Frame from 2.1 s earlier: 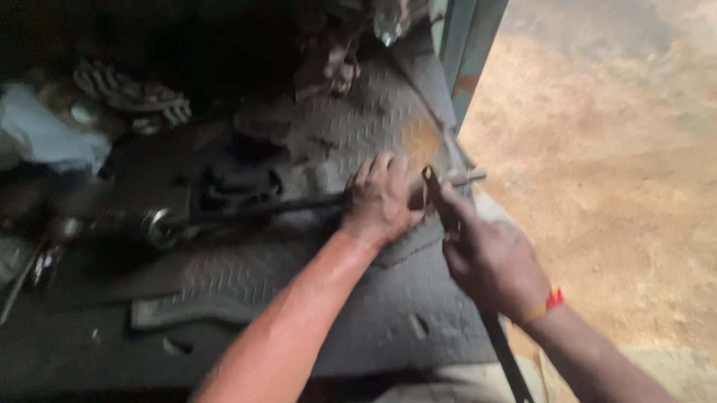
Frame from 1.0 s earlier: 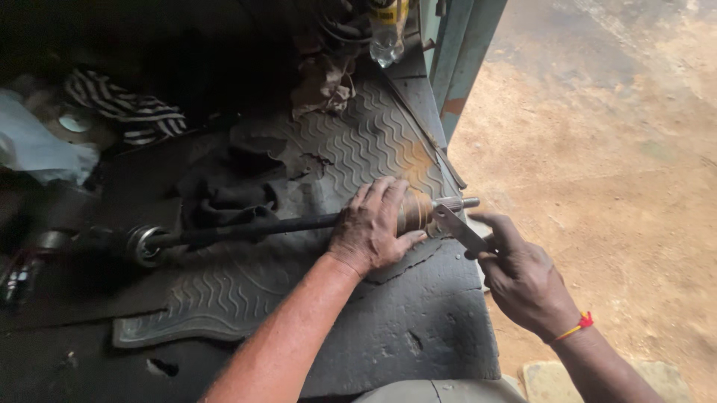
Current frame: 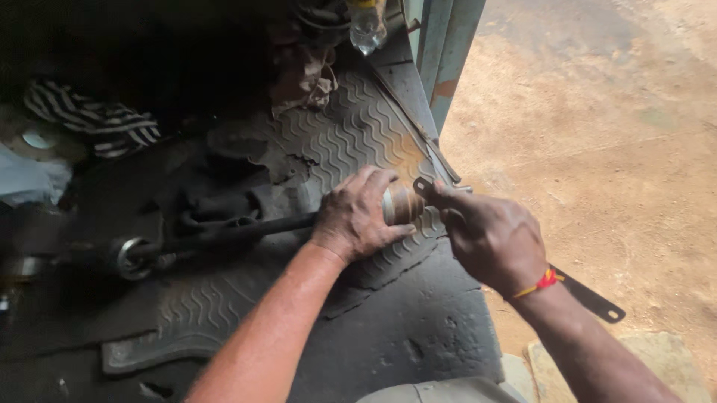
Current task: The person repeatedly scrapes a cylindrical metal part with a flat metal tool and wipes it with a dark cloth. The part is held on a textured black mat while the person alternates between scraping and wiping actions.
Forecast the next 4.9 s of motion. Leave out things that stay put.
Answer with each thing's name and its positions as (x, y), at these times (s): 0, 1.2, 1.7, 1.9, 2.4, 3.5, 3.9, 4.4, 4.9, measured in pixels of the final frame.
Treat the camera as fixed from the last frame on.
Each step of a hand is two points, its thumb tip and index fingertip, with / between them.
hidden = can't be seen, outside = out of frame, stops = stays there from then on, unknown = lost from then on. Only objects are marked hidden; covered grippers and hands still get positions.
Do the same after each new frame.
metal drive axle shaft with cylindrical joints: (289, 224) (299, 221) (303, 224) (300, 219) (312, 227) (297, 228) (301, 224) (298, 221) (303, 226)
flat metal hacksaw blade: (515, 249) (534, 233) (538, 221) (532, 212) (550, 222) (567, 237) (537, 221) (540, 204) (550, 217)
left hand: (414, 231)/(393, 173) (411, 230)/(392, 178) (415, 231)/(393, 177) (416, 231)/(395, 177) (421, 231)/(400, 181) (396, 238)/(381, 184) (400, 234)/(385, 181) stops
right hand: (443, 206)/(429, 187) (453, 205)/(435, 187) (455, 195)/(428, 177) (456, 200)/(429, 181) (458, 198)/(427, 184) (472, 211)/(461, 197) (446, 202)/(434, 190) (441, 185)/(422, 183) (445, 186)/(421, 186)

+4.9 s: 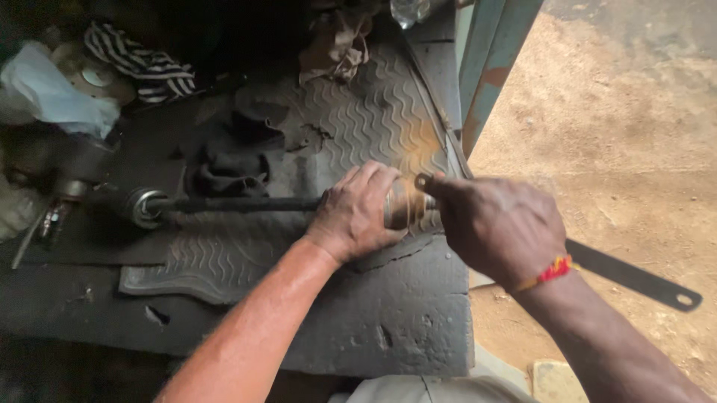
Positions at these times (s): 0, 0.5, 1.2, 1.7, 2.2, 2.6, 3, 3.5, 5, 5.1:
metal drive axle shaft with cylindrical joints: (299, 205) (295, 209) (299, 206) (294, 204) (294, 202) (288, 199) (283, 195) (285, 186) (282, 176) (283, 178)
flat metal hacksaw blade: (553, 242) (545, 249) (543, 241) (538, 245) (526, 244) (522, 251) (519, 236) (520, 240) (489, 246) (491, 248)
left hand: (401, 230)/(394, 174) (400, 232)/(394, 176) (402, 230)/(394, 174) (401, 234)/(395, 176) (399, 232)/(393, 173) (395, 225)/(390, 170) (392, 222)/(389, 171) (398, 219)/(395, 170) (392, 203)/(399, 163) (393, 201)/(398, 161)
right hand: (444, 188)/(422, 184) (435, 191)/(420, 186) (437, 194)/(423, 182) (437, 195)/(430, 187) (439, 196)/(428, 184) (432, 209)/(428, 190) (436, 197)/(428, 182) (430, 192)/(424, 181) (426, 184)/(427, 167) (425, 191)/(424, 173)

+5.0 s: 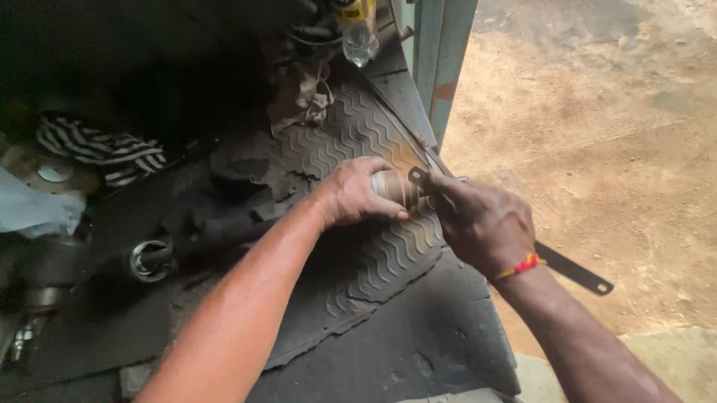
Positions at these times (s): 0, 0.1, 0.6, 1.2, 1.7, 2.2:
metal drive axle shaft with cylindrical joints: (287, 215) (288, 217) (288, 211) (286, 209) (284, 203) (278, 200)
right hand: (433, 188)/(430, 173) (433, 195)/(428, 180) (433, 192)/(430, 174) (433, 190)/(425, 173) (428, 190)/(421, 175) (430, 206)/(421, 188)

